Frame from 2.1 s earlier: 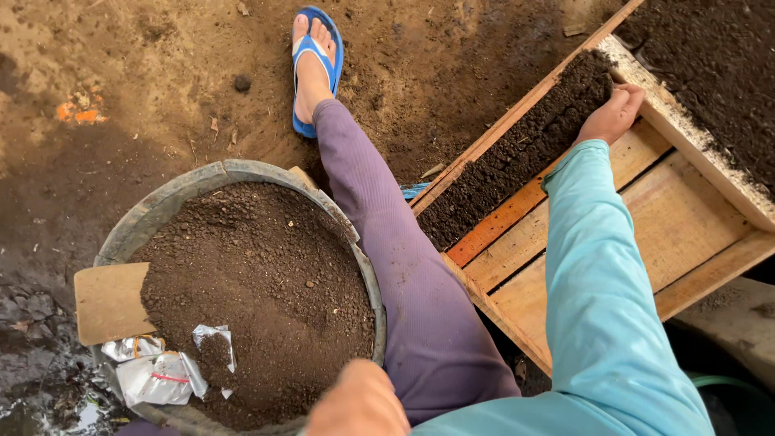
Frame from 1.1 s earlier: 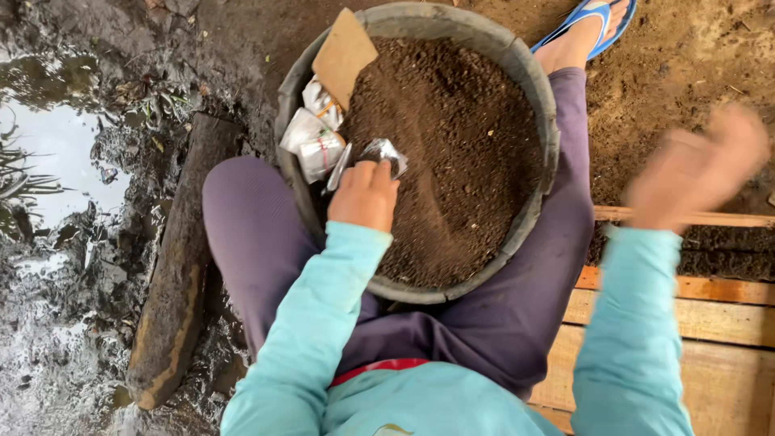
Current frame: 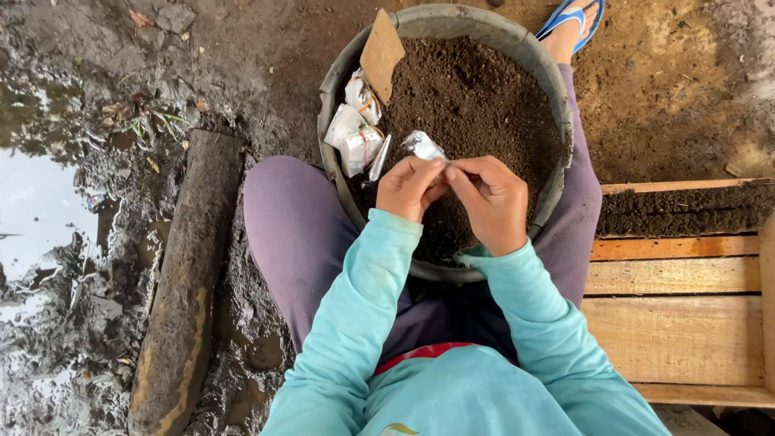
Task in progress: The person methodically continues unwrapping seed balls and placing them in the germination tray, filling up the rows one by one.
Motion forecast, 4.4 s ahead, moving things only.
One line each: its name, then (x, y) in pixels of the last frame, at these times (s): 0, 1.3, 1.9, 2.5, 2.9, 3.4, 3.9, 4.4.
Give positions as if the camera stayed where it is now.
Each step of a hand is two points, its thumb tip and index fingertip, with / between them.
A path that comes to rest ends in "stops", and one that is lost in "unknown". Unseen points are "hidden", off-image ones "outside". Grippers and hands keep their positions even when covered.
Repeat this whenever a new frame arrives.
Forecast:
small clear plastic bag: (443, 166) (500, 181) outside outside hidden hidden hidden hidden
left hand: (446, 163)/(440, 171) (499, 176)/(501, 165) (670, 252)/(680, 237) (663, 245)/(670, 235) (659, 244)/(664, 235) (634, 190)/(634, 172) (451, 159)/(447, 137) (430, 173)/(418, 181)
right hand: (454, 168)/(450, 161) (486, 193)/(493, 155) (771, 244)/outside outside (763, 227)/(769, 233) (685, 227)/(695, 237) (635, 240)/(597, 220) (552, 128)/(550, 114)

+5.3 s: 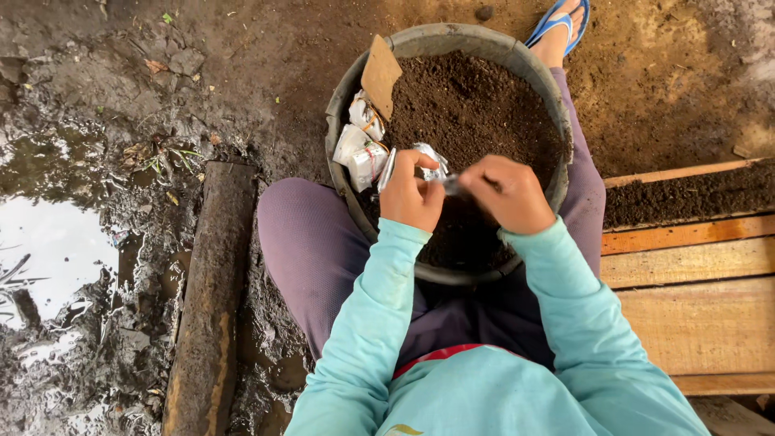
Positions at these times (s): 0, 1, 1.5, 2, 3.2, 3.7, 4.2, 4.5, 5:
small clear plastic bag: (449, 184) (487, 176) (506, 178) (521, 165) (580, 240) (550, 239) hidden hidden hidden
small clear plastic bag: hidden hidden hidden (469, 148) (646, 216) (576, 167) (485, 148) (490, 158) (493, 179)
left hand: (429, 179)/(424, 167) (476, 183)/(479, 167) (428, 185)/(413, 190) (466, 152)/(460, 154) (629, 206)/(637, 210) (557, 165)/(569, 161) (482, 144)/(482, 140) (479, 151)/(483, 142) (490, 184)/(491, 168)
right hand: (469, 164)/(465, 168) (501, 179)/(489, 132) (497, 184)/(501, 159) (508, 176)/(517, 130) (573, 242)/(587, 236) (541, 247)/(546, 236) (472, 162)/(489, 151) (529, 122)/(509, 130) (498, 189)/(504, 137)

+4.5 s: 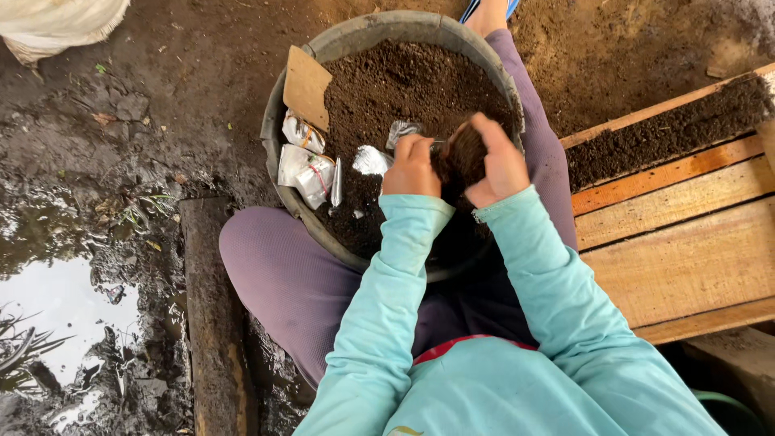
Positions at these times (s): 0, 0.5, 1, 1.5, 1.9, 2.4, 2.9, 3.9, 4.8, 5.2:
small clear plastic bag: (440, 157) (450, 176) (592, 205) (542, 216) hidden hidden hidden hidden hidden hidden
small clear plastic bag: (402, 132) (402, 132) (402, 132) (402, 132) (417, 137) (435, 142) (425, 148) (445, 183) (456, 177) (475, 168)
left hand: (427, 153)/(429, 142) (450, 181)/(448, 163) (606, 181)/(614, 168) (494, 163)/(494, 150) (426, 155)/(420, 134) (431, 164)/(424, 163) (407, 157)/(405, 149) (408, 182)/(400, 173) (394, 212)/(392, 210) (435, 164)/(427, 167)
right hand: (469, 114)/(454, 124) (455, 187)/(448, 133) (579, 209)/(594, 207) (537, 218)/(546, 209) (520, 143)/(515, 127) (444, 148)/(451, 135) (436, 145)/(449, 132) (439, 192)/(436, 167) (457, 183)/(451, 159) (475, 176)/(473, 148)

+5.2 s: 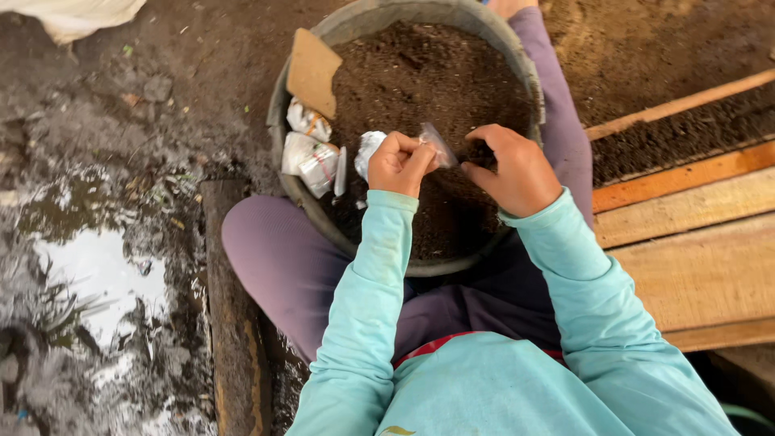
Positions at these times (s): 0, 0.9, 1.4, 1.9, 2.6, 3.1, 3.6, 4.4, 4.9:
small clear plastic bag: (478, 153) (600, 172) hidden hidden hidden hidden hidden hidden hidden
small clear plastic bag: (437, 145) (538, 163) (399, 110) (470, 134) (522, 148) (604, 196) (587, 194) hidden hidden
small clear plastic bag: hidden hidden hidden (415, 106) (511, 116) (598, 126) (545, 153) (427, 139) (456, 142)
left hand: (432, 148)/(425, 151) (528, 153)/(523, 157) (367, 137)/(371, 131) (461, 141)/(461, 123) (441, 127)/(434, 105) (593, 133)/(593, 112) (542, 148)/(529, 130) (407, 134)/(406, 119) (441, 143)/(442, 128)
right hand: (473, 162)/(472, 132) (584, 183)/(596, 164) (411, 114)/(424, 103) (513, 61)/(489, 80) (506, 158)/(517, 131) (596, 201)/(612, 190) (584, 201)/(591, 190) (443, 133)/(448, 121) (496, 86)/(475, 93)

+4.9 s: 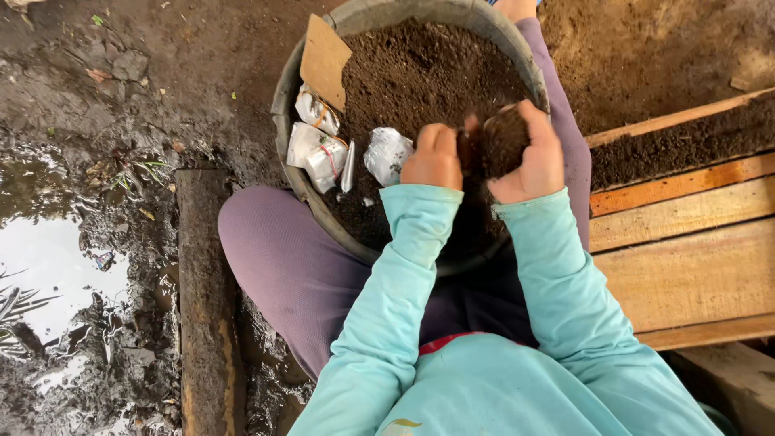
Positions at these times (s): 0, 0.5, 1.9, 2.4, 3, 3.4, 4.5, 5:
small clear plastic bag: (465, 151) (465, 170) (642, 178) (582, 206) hidden hidden hidden hidden
small clear plastic bag: hidden hidden (553, 166) (553, 169) (436, 149) (445, 130) (549, 151) (607, 206)
small clear plastic bag: hidden hidden hidden hidden hidden hidden (478, 150) (587, 154)
left hand: (449, 151)/(452, 137) (451, 176)/(451, 165) (535, 172)/(533, 177) (541, 172)/(538, 169) (416, 149)/(409, 142) (430, 129)/(434, 122) (465, 139)/(469, 127) (581, 147)/(581, 142)
right hand: (513, 100)/(489, 105) (467, 186)/(455, 140) (627, 185)/(644, 172) (575, 211)/(583, 201) (452, 139)/(452, 139) (446, 126)/(443, 127) (534, 165)/(547, 136) (596, 211)/(610, 203)

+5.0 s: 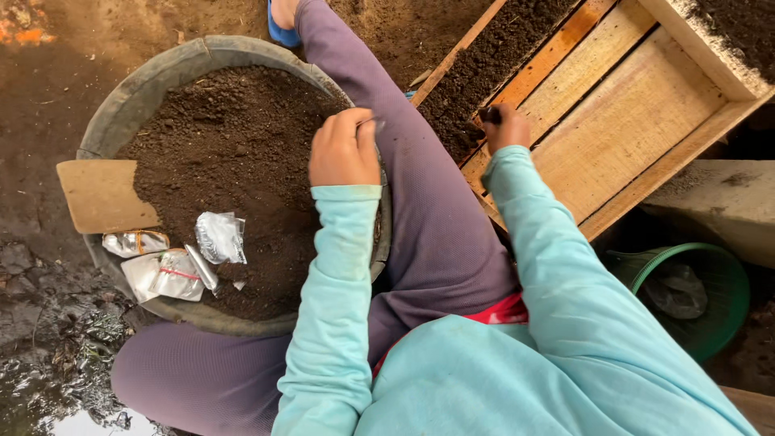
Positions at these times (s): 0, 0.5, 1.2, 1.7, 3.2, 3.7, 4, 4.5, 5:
small clear plastic bag: (375, 125) (312, 163) (270, 190) (295, 174) (494, 106) hidden hidden hidden hidden
small clear plastic bag: hidden hidden hidden hidden (328, 168) (319, 168) (166, 251) (244, 187) (299, 179)
left hand: (364, 122)/(363, 117) (306, 162)/(286, 156) (230, 203)/(232, 209) (293, 193)/(282, 176) (316, 174)/(311, 172) (307, 175)/(303, 179) (155, 253)/(129, 266) (218, 202)/(216, 192) (301, 197)/(286, 174)
right hand: (485, 125)/(493, 110) (331, 173)/(327, 152) (286, 183)/(295, 164) (259, 135)/(249, 152) (493, 113)/(499, 97) (334, 187)/(323, 128) (183, 185)/(176, 185) (255, 182)/(262, 177) (253, 147)/(262, 166)

